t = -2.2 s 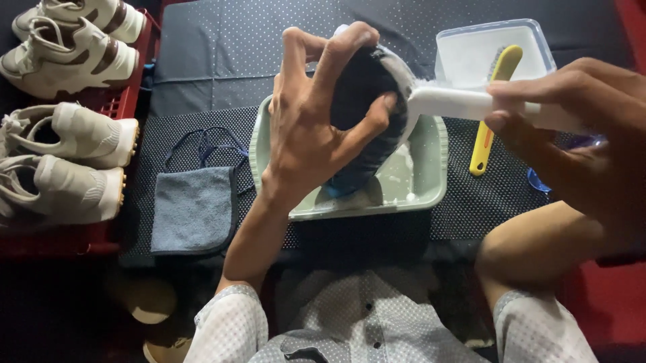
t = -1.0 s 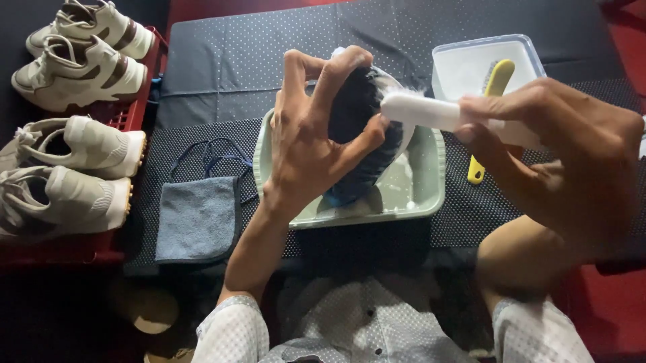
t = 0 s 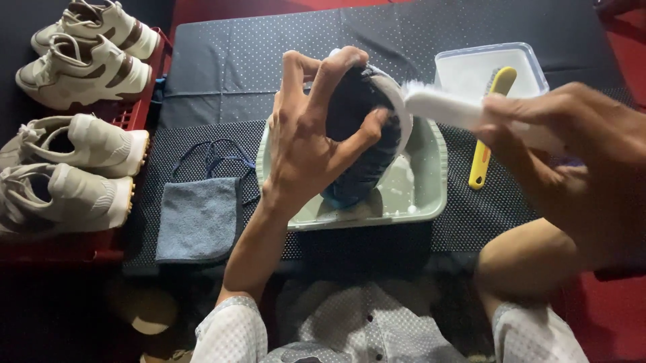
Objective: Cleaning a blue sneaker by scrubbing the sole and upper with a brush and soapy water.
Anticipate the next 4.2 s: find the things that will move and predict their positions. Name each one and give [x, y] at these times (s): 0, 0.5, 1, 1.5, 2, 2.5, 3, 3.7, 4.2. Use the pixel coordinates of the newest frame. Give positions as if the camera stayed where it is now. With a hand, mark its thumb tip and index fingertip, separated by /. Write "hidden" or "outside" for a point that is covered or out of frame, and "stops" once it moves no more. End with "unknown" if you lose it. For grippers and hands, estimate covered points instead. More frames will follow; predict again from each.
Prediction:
white scrubbing brush: [485, 116] [488, 117] [466, 128] [459, 120] [462, 121] [466, 120] [469, 117] [483, 114] [461, 143]
left hand: [384, 115]/[359, 60] [381, 114]/[357, 58] [369, 117]/[355, 63] [361, 120]/[353, 63] [372, 124]/[365, 70] [373, 124]/[369, 68] [376, 128]/[373, 71] [377, 126]/[374, 71] [371, 122]/[370, 69]
right hand: [483, 131]/[495, 106] [501, 131]/[497, 106] [475, 140]/[460, 115] [452, 129]/[445, 105] [458, 132]/[453, 104] [463, 132]/[459, 104] [468, 126]/[462, 101] [480, 121]/[476, 94] [460, 150]/[450, 134]

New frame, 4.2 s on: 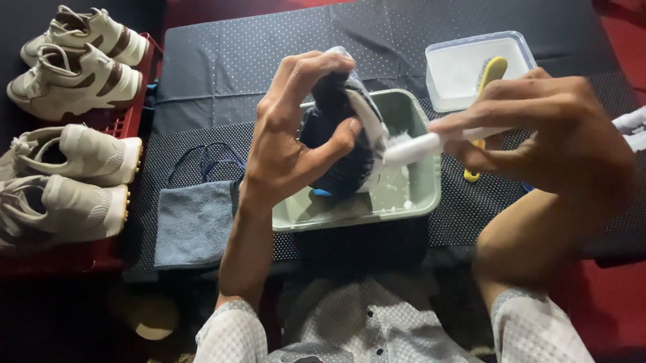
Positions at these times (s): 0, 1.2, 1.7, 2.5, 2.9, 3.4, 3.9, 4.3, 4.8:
white scrubbing brush: [447, 138] [443, 109] [443, 101] [454, 134] [446, 123] [447, 132] [442, 136] [436, 140] [445, 133]
left hand: [354, 121]/[348, 68] [363, 136]/[354, 79] [356, 132]/[351, 76] [367, 125]/[350, 69] [362, 118]/[345, 65] [350, 109]/[332, 59] stops
right hand: [446, 145]/[435, 129] [442, 116]/[436, 88] [444, 109]/[439, 84] [449, 143]/[448, 122] [440, 126]/[438, 112] [443, 143]/[437, 124] [441, 146]/[430, 126] [438, 153]/[430, 136] [451, 142]/[444, 124]

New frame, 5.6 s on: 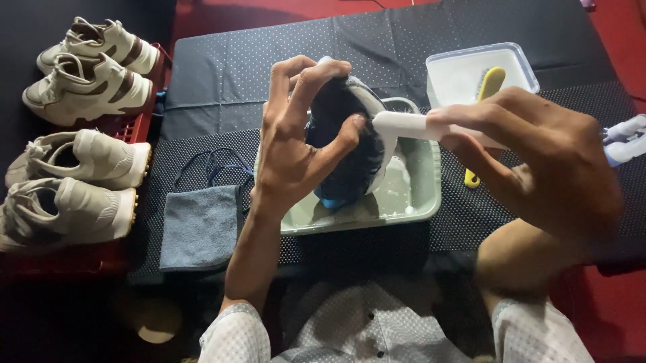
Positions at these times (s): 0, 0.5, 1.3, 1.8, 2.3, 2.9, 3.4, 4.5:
white scrubbing brush: [446, 129] [457, 138] [439, 125] [444, 132] [442, 145] [459, 122] [462, 115] [441, 118]
left hand: [359, 121]/[344, 72] [357, 120]/[346, 74] [348, 133]/[346, 78] [360, 144]/[358, 90] [370, 143]/[364, 89] [375, 120]/[351, 81] [364, 119]/[350, 79] [361, 127]/[353, 90]
right hand: [448, 141]/[435, 123] [452, 157]/[441, 130] [438, 144]/[426, 120] [445, 148]/[433, 125] [442, 166]/[429, 138] [461, 133]/[453, 114] [467, 126]/[461, 105] [442, 125]/[438, 110]

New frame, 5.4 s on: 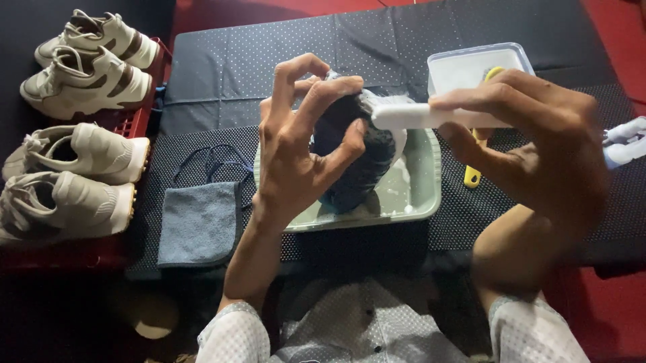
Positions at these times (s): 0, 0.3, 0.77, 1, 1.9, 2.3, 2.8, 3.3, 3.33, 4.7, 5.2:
white scrubbing brush: [444, 115] [469, 112] [487, 105] [446, 120] [443, 120] [436, 120] [442, 119] [451, 116] [459, 115] [454, 148] [445, 159]
left hand: [360, 124]/[356, 88] [352, 120]/[347, 85] [355, 129]/[361, 93] [359, 130]/[365, 93] [358, 131]/[361, 95] [360, 131]/[362, 92] [360, 131]/[363, 94] [366, 130]/[366, 91] [364, 129]/[366, 91] [354, 114]/[365, 77] [348, 114]/[360, 76]
right hand: [439, 122]/[438, 103] [468, 122]/[466, 103] [483, 116]/[478, 94] [440, 124]/[441, 106] [439, 120]/[439, 106] [433, 122]/[431, 106] [438, 122]/[438, 104] [448, 122]/[445, 102] [454, 124]/[451, 101] [459, 159]/[445, 140] [447, 171]/[439, 153]

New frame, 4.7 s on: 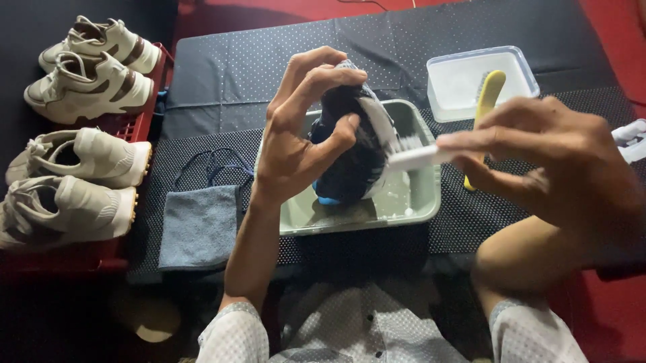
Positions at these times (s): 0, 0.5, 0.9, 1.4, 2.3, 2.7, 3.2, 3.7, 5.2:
dark blue sneaker with white sole: [351, 132] [350, 131] [352, 131] [347, 135] [349, 136] [347, 135] [347, 135] [344, 134] [332, 125]
white scrubbing brush: [451, 150] [442, 161] [464, 124] [439, 120] [458, 135] [447, 119] [456, 122] [457, 148] [433, 138]
left hand: [351, 117]/[361, 80] [345, 117]/[357, 80] [355, 124]/[359, 78] [359, 129]/[360, 88] [356, 126]/[357, 85] [356, 128]/[356, 86] [356, 129]/[357, 91] [352, 125]/[355, 88] [332, 106]/[333, 68]
right hand: [456, 161]/[442, 143] [444, 173]/[437, 155] [457, 146]/[463, 103] [438, 136]/[439, 104] [458, 154]/[451, 117] [443, 134]/[443, 101] [452, 136]/[454, 107] [461, 168]/[449, 135] [427, 149]/[421, 133]

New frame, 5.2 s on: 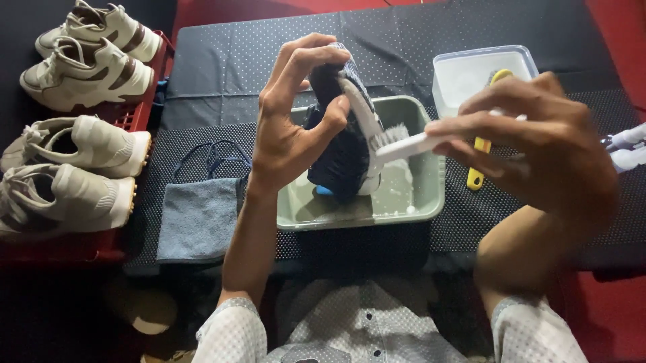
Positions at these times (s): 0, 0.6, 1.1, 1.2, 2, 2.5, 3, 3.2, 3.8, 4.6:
dark blue sneaker with white sole: [343, 121] [348, 121] [347, 124] [348, 124] [344, 121] [341, 124] [350, 136] [348, 136] [355, 137] [348, 138]
white scrubbing brush: [443, 137] [425, 147] [428, 154] [421, 153] [420, 151] [439, 140] [458, 102] [429, 106] [436, 92] [455, 112]
left hand: [344, 102]/[346, 63] [341, 93]/[338, 53] [340, 90]/[333, 54] [342, 90]/[335, 56] [335, 93]/[330, 55] [335, 99]/[332, 62] [354, 114]/[344, 75] [347, 112]/[342, 77] [350, 110]/[350, 71] [342, 103]/[345, 72]
right hand: [436, 148]/[432, 131] [423, 165]/[416, 149] [420, 170]/[418, 160] [419, 170]/[409, 157] [418, 168]/[409, 155] [432, 152]/[432, 133] [455, 113]/[462, 82] [433, 120]/[429, 91] [442, 101]/[440, 81] [459, 127]/[451, 97]

